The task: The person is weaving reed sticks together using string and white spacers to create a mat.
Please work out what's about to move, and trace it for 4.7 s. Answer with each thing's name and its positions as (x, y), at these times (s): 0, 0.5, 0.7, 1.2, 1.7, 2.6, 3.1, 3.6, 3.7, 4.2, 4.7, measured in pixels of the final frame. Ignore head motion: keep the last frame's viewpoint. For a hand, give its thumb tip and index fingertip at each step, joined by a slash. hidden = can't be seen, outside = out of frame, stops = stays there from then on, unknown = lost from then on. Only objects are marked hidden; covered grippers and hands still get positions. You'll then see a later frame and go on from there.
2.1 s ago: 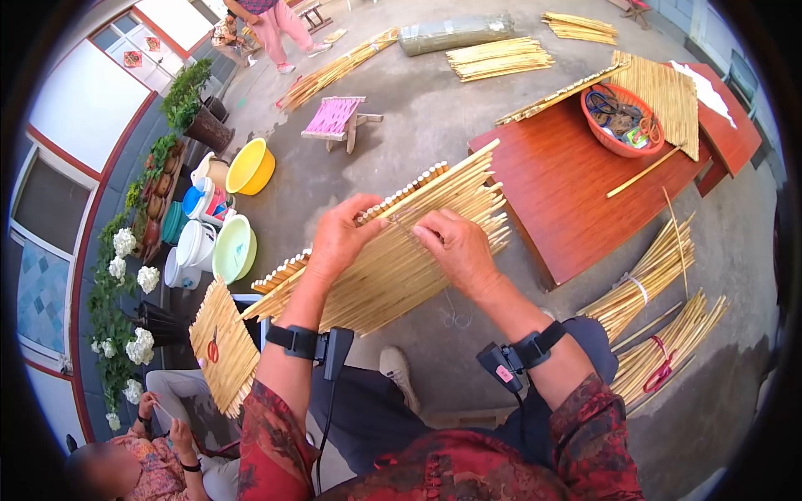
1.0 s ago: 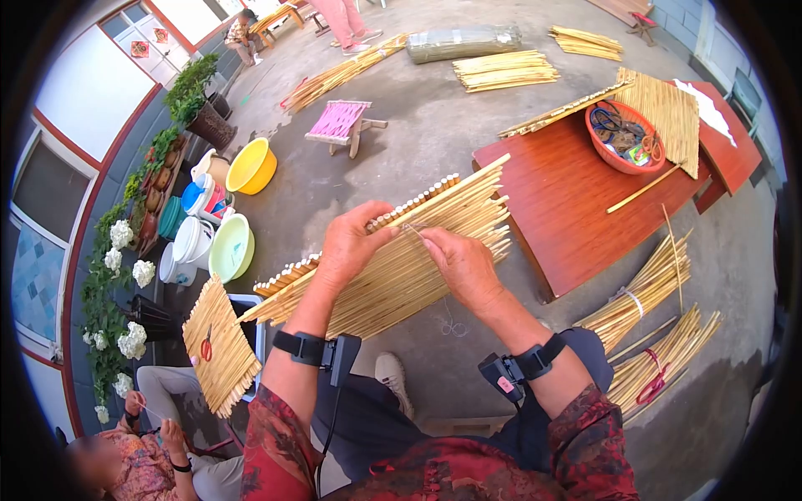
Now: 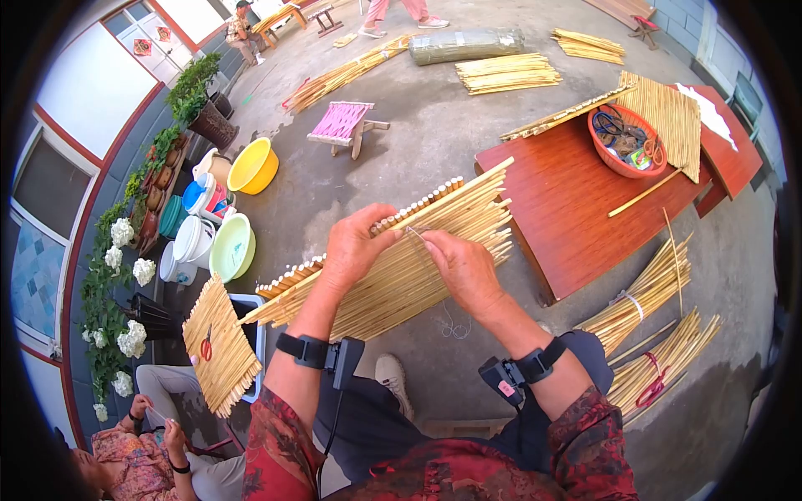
reed stick mat with a long edge stick: (391, 271) (403, 279) (405, 286) (404, 301) (404, 305) (403, 307) (402, 308) (402, 307) (402, 308) (401, 311) (405, 333)
white string: (450, 317) (427, 253) (443, 318) (442, 318) (440, 323) (439, 323) (437, 322) (438, 322) (437, 323) (444, 312) (461, 323)
left hand: (398, 235)/(392, 215) (407, 254)/(403, 232) (411, 263)/(407, 241) (423, 283)/(421, 263) (429, 291)/(428, 272) unknown
right hand: (426, 246)/(425, 238) (436, 260)/(436, 259) (443, 273)/(442, 270) (464, 298)/(459, 293) (465, 301)/(461, 294) (463, 304)/(459, 300) (459, 302)/(456, 298) (458, 300)/(453, 297) (458, 300)/(453, 297) (457, 297)/(455, 301) (476, 325)/(467, 327)

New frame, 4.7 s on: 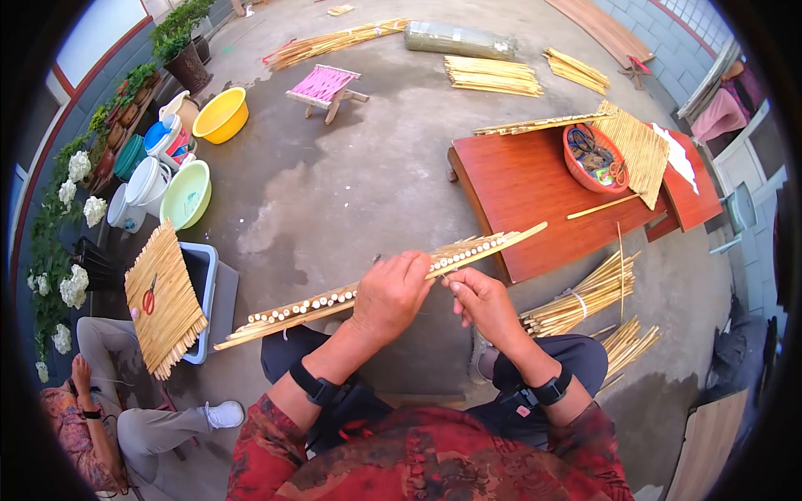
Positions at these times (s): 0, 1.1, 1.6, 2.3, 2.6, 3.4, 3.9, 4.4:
reed stick mat with a long edge stick: (386, 284) (383, 288) (379, 291) (375, 298) (374, 296) (339, 305) (327, 325) (329, 326)
white string: (444, 278) (453, 318) (443, 308) (444, 305) (439, 306) (381, 334) (377, 320) (386, 332)
left hand: (426, 282)/(426, 263) (426, 313)/(434, 290) (427, 307)/(432, 289) (428, 303)/(430, 288) (430, 300)/(434, 285) (383, 301)/(390, 286) (365, 348)/(366, 338) (370, 361)/(373, 350)
right hand: (453, 284)/(443, 286) (452, 312)/(442, 316) (446, 307)/(437, 314) (448, 276)/(440, 293) (452, 268)/(442, 281) (501, 286)/(502, 281) (379, 332)/(388, 337) (381, 333)/(390, 341)

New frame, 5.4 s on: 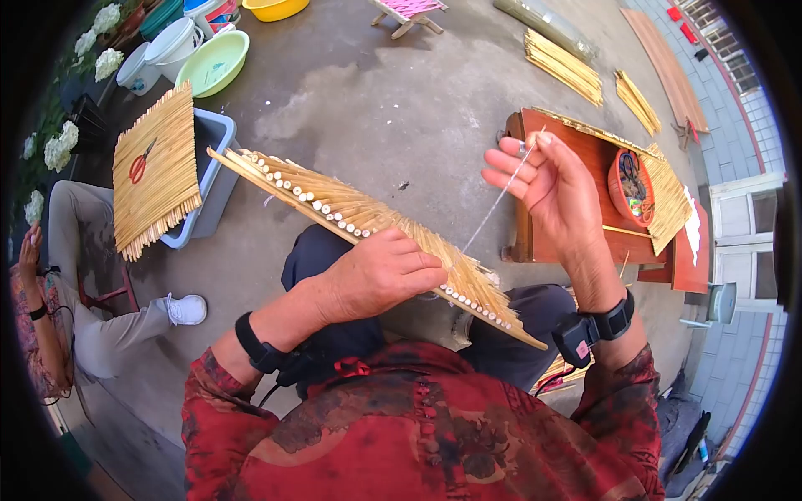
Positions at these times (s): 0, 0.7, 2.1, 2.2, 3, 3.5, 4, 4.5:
reed stick mat with a long edge stick: (380, 235) (383, 227) (372, 231) (372, 231) (374, 228) (370, 231) (362, 219) (369, 222)
white string: (499, 198) (465, 251) (351, 316) (340, 319) (457, 215) (473, 188) (403, 283) (409, 283)
left hand: (425, 284)/(439, 274) (420, 277)/(436, 263) (261, 372)/(263, 373) (233, 379)/(236, 378) (403, 280)/(422, 258) (404, 277)/(419, 264) (411, 269)/(425, 263) (413, 271)/(426, 263)
right hand: (541, 125)/(524, 132) (454, 263)/(440, 244) (454, 241)/(456, 244) (455, 235)/(456, 240) (474, 162)/(461, 165) (546, 143)/(545, 139) (442, 243)/(435, 244) (448, 267)/(442, 262)

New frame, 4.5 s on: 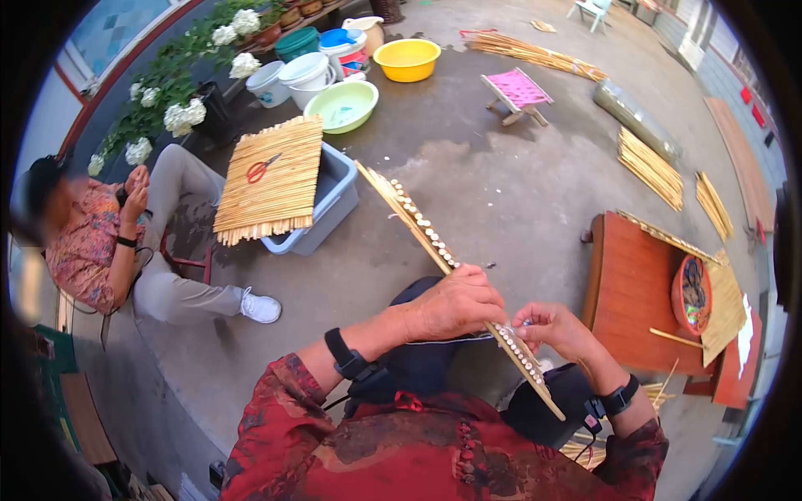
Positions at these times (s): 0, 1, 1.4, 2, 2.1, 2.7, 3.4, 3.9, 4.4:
white string: (482, 337) (505, 325) (514, 312) (612, 293) (601, 285) (502, 322) (491, 332) (490, 332) (499, 323)
left hand: (489, 328)/(501, 322) (477, 331)/(498, 325) (481, 333)/(500, 326) (489, 331)/(512, 321) (488, 331)/(511, 319) (469, 353)/(471, 332) (471, 352)/(474, 345) (478, 335)/(479, 340) (490, 336)/(496, 346)
right hand: (517, 331)/(513, 328) (511, 320)/(506, 318) (520, 312)/(522, 315) (680, 221)/(681, 217) (650, 228)/(644, 228) (509, 320)/(502, 315) (509, 312)/(508, 315) (509, 319)/(508, 321) (507, 319)/(506, 321)

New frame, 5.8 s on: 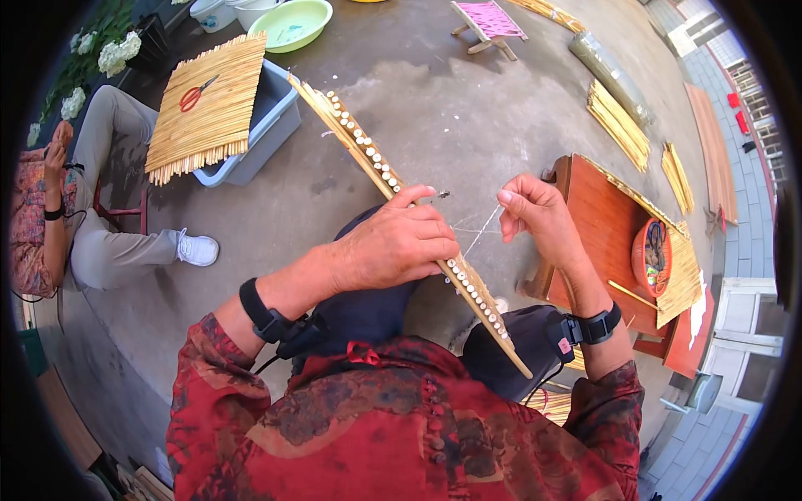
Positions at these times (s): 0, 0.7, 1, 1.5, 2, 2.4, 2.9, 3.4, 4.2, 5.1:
reed stick mat with a long edge stick: (414, 219) (416, 220) (414, 209) (453, 195) (447, 188) (458, 186) (465, 198) stops
white string: (482, 229) (482, 236) (490, 231) (560, 212) (546, 216) (533, 219) (513, 224) (512, 228) (509, 238) (509, 231)
left hand: (434, 276)/(456, 256) (445, 287)/(466, 270) (455, 272)/(478, 256) (502, 232)/(522, 227) (489, 226)/(496, 207) (511, 245)/(510, 228) (505, 229)/(502, 217) (504, 230)/(501, 231) (505, 238)/(505, 238) (469, 212)/(482, 191)
right hand: (500, 196)/(499, 206) (505, 153)/(486, 145) (516, 158)/(501, 149) (580, 185)/(567, 178) (517, 277)/(527, 254) (530, 265)/(538, 240) (518, 261)/(527, 238) (522, 268)/(530, 242) (512, 274)/(524, 246) (519, 267)/(525, 242)

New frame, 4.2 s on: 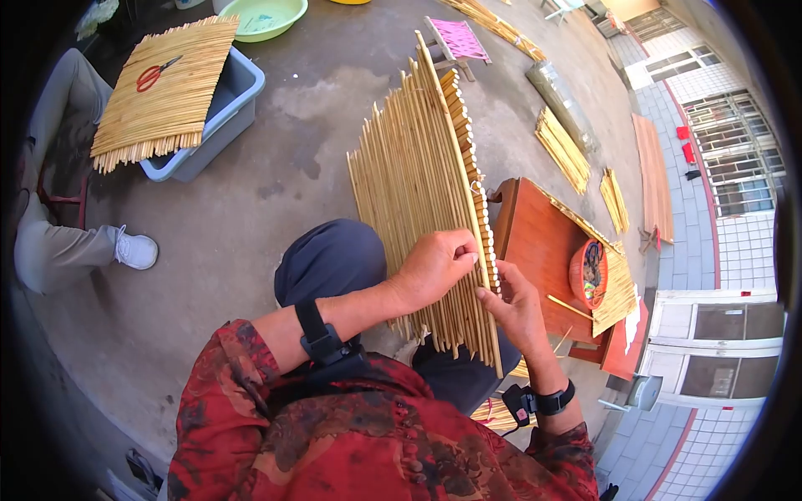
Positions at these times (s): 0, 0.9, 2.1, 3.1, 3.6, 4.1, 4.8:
reed stick mat with a long edge stick: (424, 213) (429, 214) (437, 223) (439, 221) (440, 222) (444, 223) (444, 231)
white string: (474, 257) (474, 250) (510, 239) (501, 245) (497, 250) (497, 250) (478, 256)
left hand: (472, 258)/(471, 257) (443, 232)/(459, 213) (505, 245)/(500, 234) (489, 237)/(488, 233) (497, 256)/(495, 250) (495, 250)/(489, 253) (499, 234)/(509, 226)
right hand: (476, 291)/(486, 264) (484, 284)/(487, 260) (523, 272)/(516, 254) (518, 278)/(512, 258) (521, 272)/(512, 256) (519, 273)/(510, 259) (501, 275)/(489, 269)

